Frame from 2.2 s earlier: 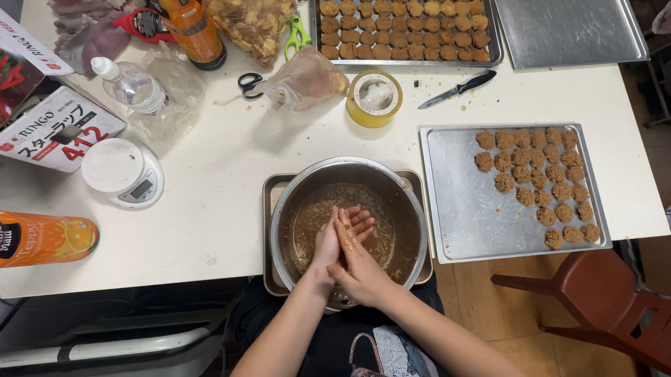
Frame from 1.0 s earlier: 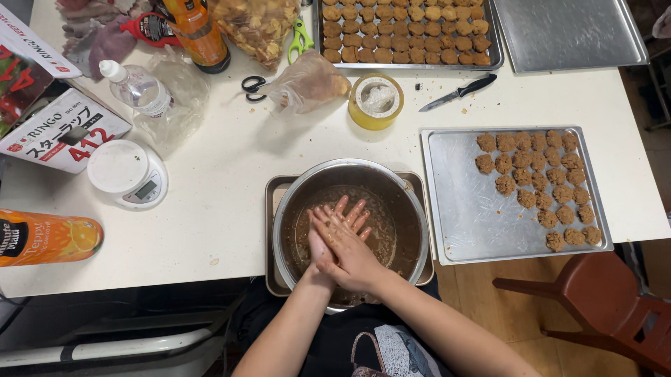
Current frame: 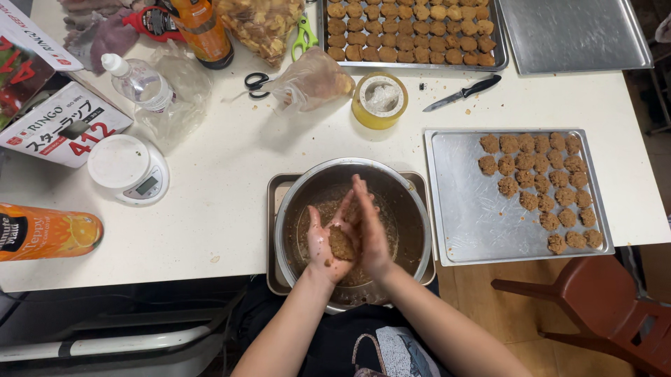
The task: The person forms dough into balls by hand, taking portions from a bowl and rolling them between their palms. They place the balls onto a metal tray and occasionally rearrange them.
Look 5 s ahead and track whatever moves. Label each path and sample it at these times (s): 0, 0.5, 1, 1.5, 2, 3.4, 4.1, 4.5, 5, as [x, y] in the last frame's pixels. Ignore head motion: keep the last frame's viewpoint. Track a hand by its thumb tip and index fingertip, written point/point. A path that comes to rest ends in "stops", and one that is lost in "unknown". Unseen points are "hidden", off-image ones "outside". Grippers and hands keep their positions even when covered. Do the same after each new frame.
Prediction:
brown dough ball: [342, 243] [345, 246] [343, 244] [340, 248] hidden [340, 244] hidden hidden [433, 215]
left hand: [305, 207]/[352, 189] [312, 201]/[367, 193] [313, 202]/[367, 193] [310, 202]/[360, 189] [310, 207]/[359, 193] [303, 199]/[357, 185] [367, 215]/[363, 202] [358, 213]/[361, 202] [323, 210]/[341, 197]
right hand: [371, 218]/[356, 185] [354, 271]/[339, 221] [351, 261]/[339, 229] [330, 259]/[325, 229] [334, 258]/[329, 230] [357, 249]/[350, 229] [374, 236]/[351, 233] [373, 233]/[347, 236] [466, 203]/[427, 202]

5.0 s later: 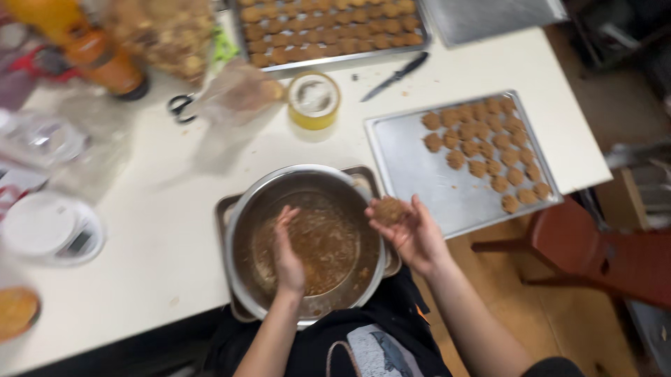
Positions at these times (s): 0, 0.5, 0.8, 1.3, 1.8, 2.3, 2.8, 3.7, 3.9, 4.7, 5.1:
brown dough ball: [390, 212] [434, 186] [454, 175] [456, 178] [460, 179] [456, 175] [454, 180] [451, 184] [447, 187] [320, 247] hidden
left hand: [277, 228]/[296, 210] [275, 226]/[294, 210] [276, 226]/[297, 211] [278, 225]/[300, 213] [280, 225]/[303, 214] [282, 225]/[305, 215] [282, 224]/[306, 215] [285, 225]/[308, 217] [284, 224]/[307, 215] [288, 220]/[322, 215] [284, 224]/[302, 236]
right hand: [418, 194]/[382, 199] [474, 178]/[477, 175] [460, 187]/[479, 177] [448, 178]/[464, 175] [458, 188]/[472, 178] [451, 179]/[461, 167] [447, 192]/[460, 169] [446, 195]/[446, 177] [446, 192]/[443, 184] [322, 260]/[313, 240] [301, 289]/[295, 244]

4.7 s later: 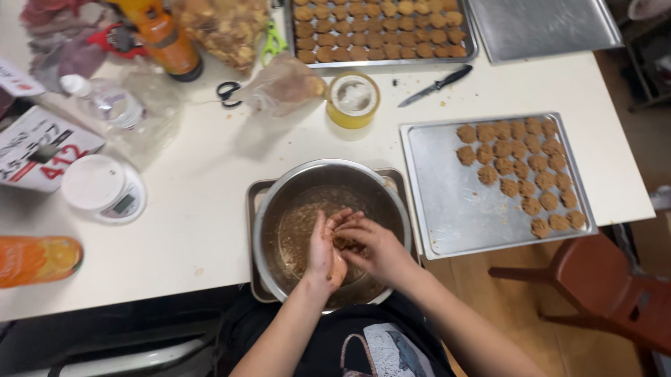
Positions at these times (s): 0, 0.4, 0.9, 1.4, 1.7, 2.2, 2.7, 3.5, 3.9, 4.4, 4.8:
brown dough ball: [345, 242] hidden hidden hidden hidden hidden [324, 237] [317, 249] [344, 225] [356, 225] [348, 227]
left hand: [316, 213]/[349, 212] [312, 217]/[327, 230] [285, 219]/[297, 243] [285, 218]/[297, 241] [284, 216]/[295, 239] [308, 217]/[339, 212] [318, 220]/[332, 210] [282, 221]/[329, 205] [292, 216]/[329, 207] [291, 213]/[315, 202] [298, 212]/[328, 201]
right hand: [346, 254]/[339, 234] [325, 279]/[323, 236] [347, 236]/[349, 217] [327, 265]/[335, 263] [334, 230]/[330, 235] [328, 253]/[320, 229] [347, 254]/[330, 219] [311, 257]/[311, 243] [339, 198]/[342, 213] [368, 181]/[370, 215] [350, 189]/[363, 216]

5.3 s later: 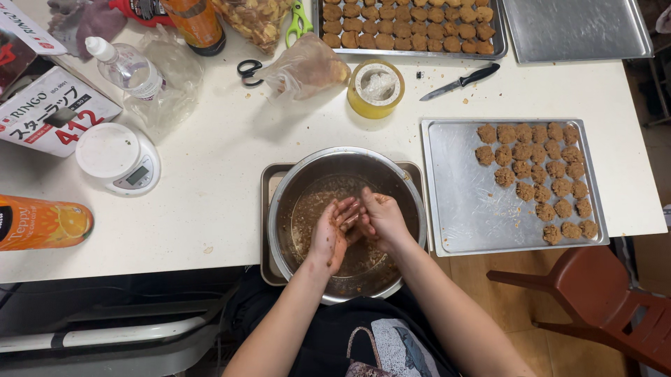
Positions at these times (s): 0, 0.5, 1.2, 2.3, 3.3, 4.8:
left hand: [331, 202]/[354, 200] [331, 203]/[353, 200] [321, 203]/[349, 206] [315, 203]/[354, 192] [307, 198]/[358, 186] [298, 201]/[348, 184]
right hand: [364, 188]/[363, 210] [371, 183]/[381, 210] [322, 256]/[325, 217] [317, 233]/[309, 202] [317, 268]/[308, 201] [322, 251]/[322, 240]

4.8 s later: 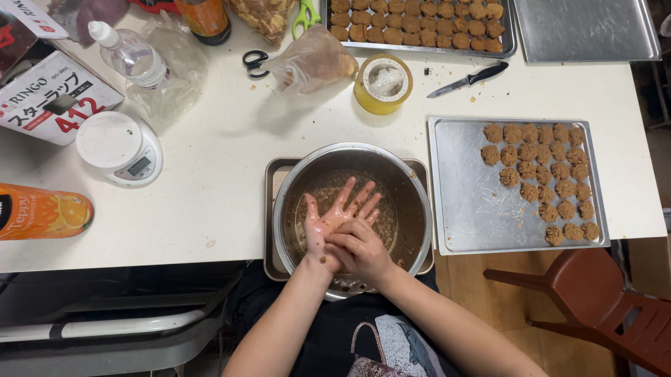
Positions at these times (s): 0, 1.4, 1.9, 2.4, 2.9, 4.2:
brown dough ball: hidden [364, 216] [382, 210] hidden hidden [375, 232]
left hand: [304, 194]/[355, 179] [322, 192]/[359, 188] [328, 198]/[344, 179] [331, 194]/[364, 188] [329, 193]/[359, 187] [315, 197]/[344, 189]
right hand: [328, 246]/[329, 234] [364, 192]/[368, 219] [371, 185]/[382, 211] [374, 187]/[378, 212] [373, 190]/[378, 215] [372, 210]/[362, 214]

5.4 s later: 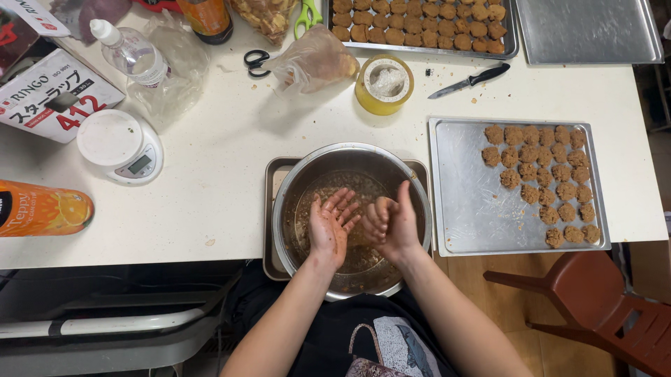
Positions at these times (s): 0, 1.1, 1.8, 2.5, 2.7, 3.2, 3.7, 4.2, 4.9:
brown dough ball: [384, 217] [348, 229] [346, 229] hidden hidden hidden [334, 225] [405, 213] [490, 199]
left hand: [315, 197]/[346, 190] [330, 193]/[361, 192] [321, 189]/[357, 183] [314, 192]/[360, 179] [306, 193]/[353, 175] [301, 199]/[341, 175] [288, 196]/[336, 170] [332, 195]/[335, 177] [314, 195]/[343, 190]
right hand: [401, 183]/[390, 219] [342, 241]/[344, 211] [341, 239]/[342, 221] [317, 249]/[316, 188] [317, 254]/[313, 188] [317, 260]/[311, 189] [340, 239]/[327, 170] [371, 223]/[346, 220] [493, 196]/[485, 192]

